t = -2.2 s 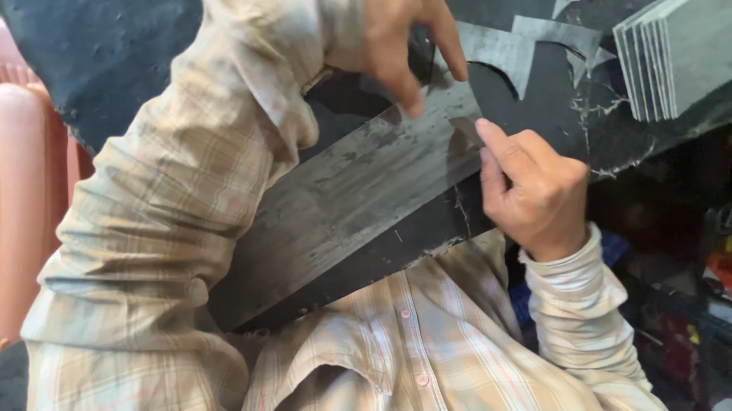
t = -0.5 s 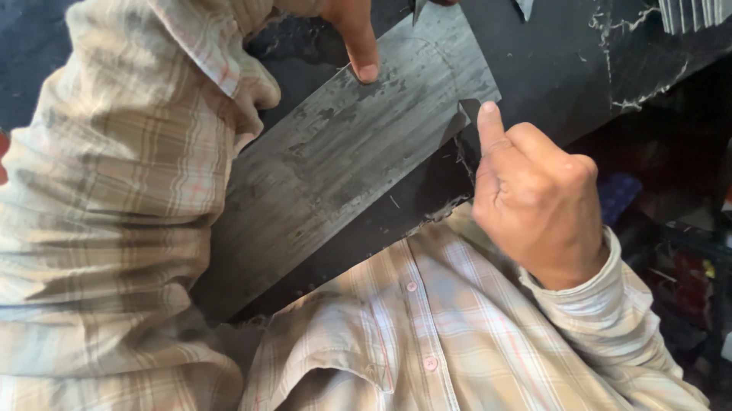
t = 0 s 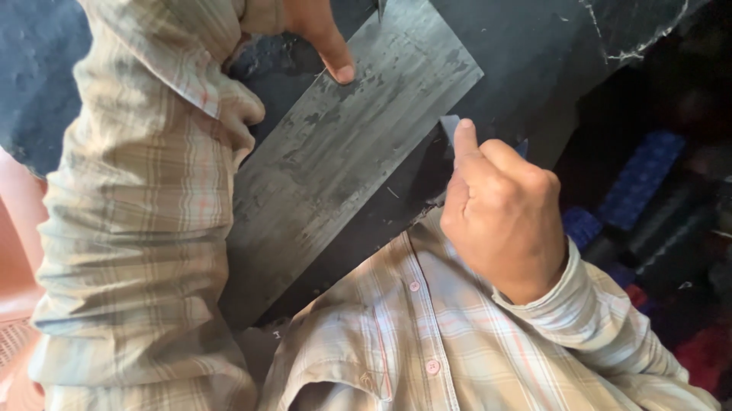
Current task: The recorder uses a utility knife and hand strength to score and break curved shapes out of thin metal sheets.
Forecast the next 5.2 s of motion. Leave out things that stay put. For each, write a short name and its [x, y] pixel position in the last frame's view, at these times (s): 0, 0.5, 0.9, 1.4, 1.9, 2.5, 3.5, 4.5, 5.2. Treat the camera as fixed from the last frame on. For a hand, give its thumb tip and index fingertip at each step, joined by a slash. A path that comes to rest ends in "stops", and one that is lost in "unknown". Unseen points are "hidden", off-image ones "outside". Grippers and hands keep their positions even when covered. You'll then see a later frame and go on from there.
long gray sheet strip: hidden [345, 126] [340, 127] [334, 122] [383, 120] [387, 122] [386, 116] [379, 123] [379, 133]
utility knife blade with yellow grip: [452, 126] [476, 104] [544, 28] outside stops
right hand: [464, 158]/[458, 119] [500, 121]/[502, 84] [558, 3]/outside [483, 49]/[486, 17] [453, 42]/outside [428, 81]/outside [425, 87]/outside [430, 78]/[466, 14] [448, 85]/[468, 68]

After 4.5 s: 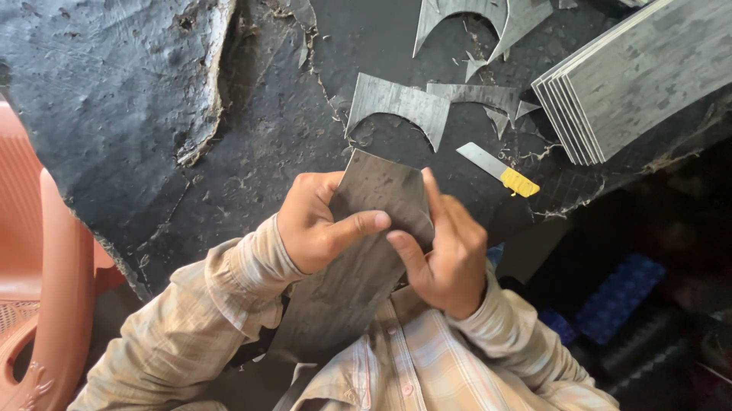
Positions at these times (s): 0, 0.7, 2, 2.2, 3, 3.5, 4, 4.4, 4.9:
long gray sheet strip: [349, 263] [350, 264] [349, 270] [349, 282] [344, 290] [354, 288] [375, 302] [387, 295] [381, 288]
left hand: [384, 221]/[392, 206] [390, 219]/[391, 206] [387, 215]/[393, 200] [392, 223]/[395, 212] [395, 231]/[393, 223] [402, 239]/[409, 238] [407, 262]/[391, 266] [409, 268]/[400, 267] [401, 256]/[405, 251]
right hand: [393, 231]/[425, 186] [408, 231]/[425, 220] [390, 217]/[427, 166] [393, 228]/[413, 167] [393, 232]/[402, 197] [406, 242]/[408, 179] [411, 263]/[394, 204] [416, 268]/[399, 230] [435, 241]/[427, 189]

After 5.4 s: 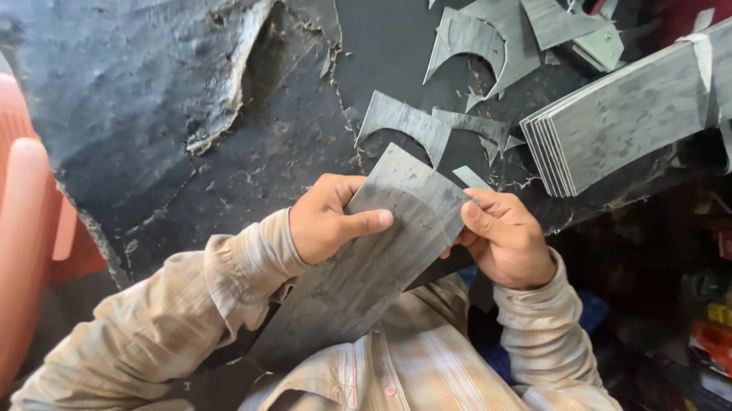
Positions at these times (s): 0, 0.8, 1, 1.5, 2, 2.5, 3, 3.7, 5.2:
left hand: [390, 219]/[404, 212] [402, 214]/[404, 202] [401, 210]/[404, 199] [399, 212]/[399, 203] [393, 201]/[398, 190] [395, 203]/[398, 192] [396, 208]/[398, 198] [401, 199]/[398, 187] [393, 202]/[374, 182]
right hand: [466, 211]/[437, 209] [436, 230]/[463, 181] [401, 230]/[456, 185] [410, 221]/[435, 234] [419, 218]/[447, 211] [422, 210]/[439, 221] [443, 205]/[449, 194] [447, 183]/[455, 184] [409, 195]/[417, 210]

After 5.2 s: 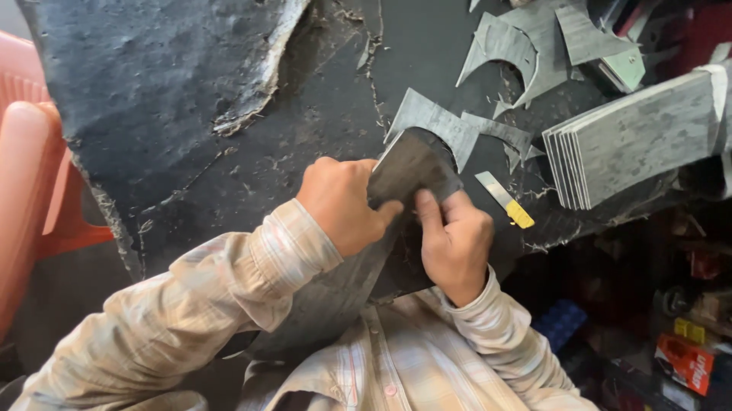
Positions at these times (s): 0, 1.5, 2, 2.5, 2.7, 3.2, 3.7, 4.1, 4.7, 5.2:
long gray sheet strip: [357, 268] [362, 316] [351, 334] [351, 332] [348, 341] [344, 341] [359, 282] [360, 273] [347, 278] [378, 292]
utility knife blade with yellow grip: [504, 200] [504, 200] [504, 200] [504, 200] [504, 200] [504, 200] [504, 200] [504, 209] [517, 195] [504, 228]
left hand: [401, 208]/[384, 186] [433, 281]/[440, 268] [427, 311]/[428, 304] [426, 284]/[410, 294] [423, 293]/[409, 304] [424, 290]/[408, 301] [411, 236]/[406, 222] [405, 215]/[404, 204] [392, 205]/[357, 210] [392, 240]/[372, 247]
right hand: [415, 203]/[421, 220] [479, 267]/[455, 231] [451, 278]/[439, 258] [445, 263]/[440, 252] [449, 281]/[443, 263] [438, 276]/[436, 255] [468, 159]/[464, 169] [498, 212]/[512, 195] [529, 195]/[517, 185] [496, 218]/[501, 205]

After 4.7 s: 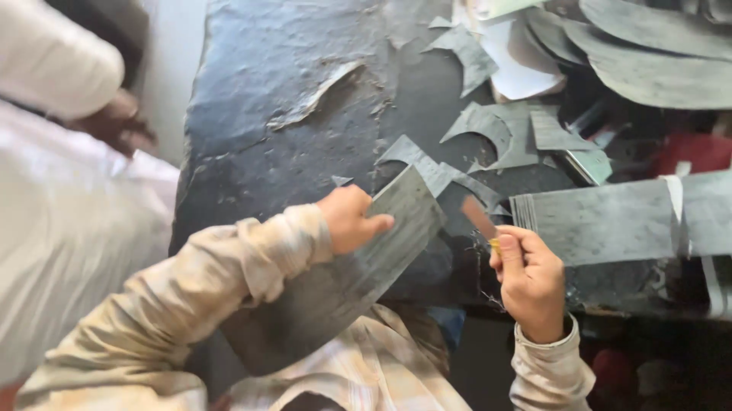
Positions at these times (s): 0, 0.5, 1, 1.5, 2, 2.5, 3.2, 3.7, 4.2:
long gray sheet strip: [341, 280] [363, 298] [366, 317] [388, 270] [408, 243] [414, 252] [408, 255] [375, 248] [292, 255]
utility knife blade with yellow grip: [485, 226] [467, 239] [393, 248] [380, 221] [387, 216] [391, 222] [391, 224] [359, 209] [264, 199]
left hand: [391, 225]/[364, 229] [385, 252]/[368, 260] [383, 260]/[368, 271] [379, 266]/[367, 275] [379, 262]/[369, 267] [380, 270]/[371, 266] [379, 271]/[365, 270] [355, 263]/[339, 265] [290, 257]/[279, 253]
right hand: [501, 238]/[493, 232] [470, 247]/[473, 234] [424, 274]/[413, 250] [411, 263]/[402, 235] [411, 254]/[409, 233] [417, 258]/[414, 243] [420, 264]/[419, 246] [403, 245]/[397, 229] [316, 225]/[306, 203]

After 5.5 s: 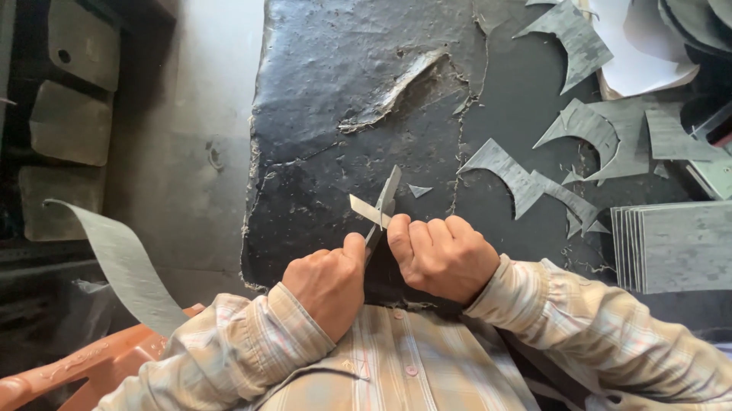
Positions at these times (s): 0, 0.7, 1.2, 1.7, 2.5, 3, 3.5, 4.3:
long gray sheet strip: [368, 251] [368, 250] [343, 258] [405, 241] [382, 267] [388, 277] [412, 275] [391, 290]
utility knife blade with yellow grip: [376, 216] [433, 200] [466, 185] [432, 221] [439, 195] [444, 207] [430, 257] [448, 205]
gray offcut with curved notch: hidden [421, 183] [456, 161] stops
left hand: [346, 265]/[347, 265] [361, 263]/[347, 270] [357, 225]/[357, 213] [381, 261]/[378, 262] [385, 249]/[371, 254] [396, 249]/[388, 245] [385, 293]/[397, 264] [393, 266]/[383, 269]
right hand: [407, 232]/[407, 217] [433, 213]/[436, 206] [469, 201]/[465, 187] [449, 246]/[454, 225] [441, 219]/[450, 207] [453, 217]/[458, 216] [454, 269]/[456, 257] [453, 227]/[459, 219]

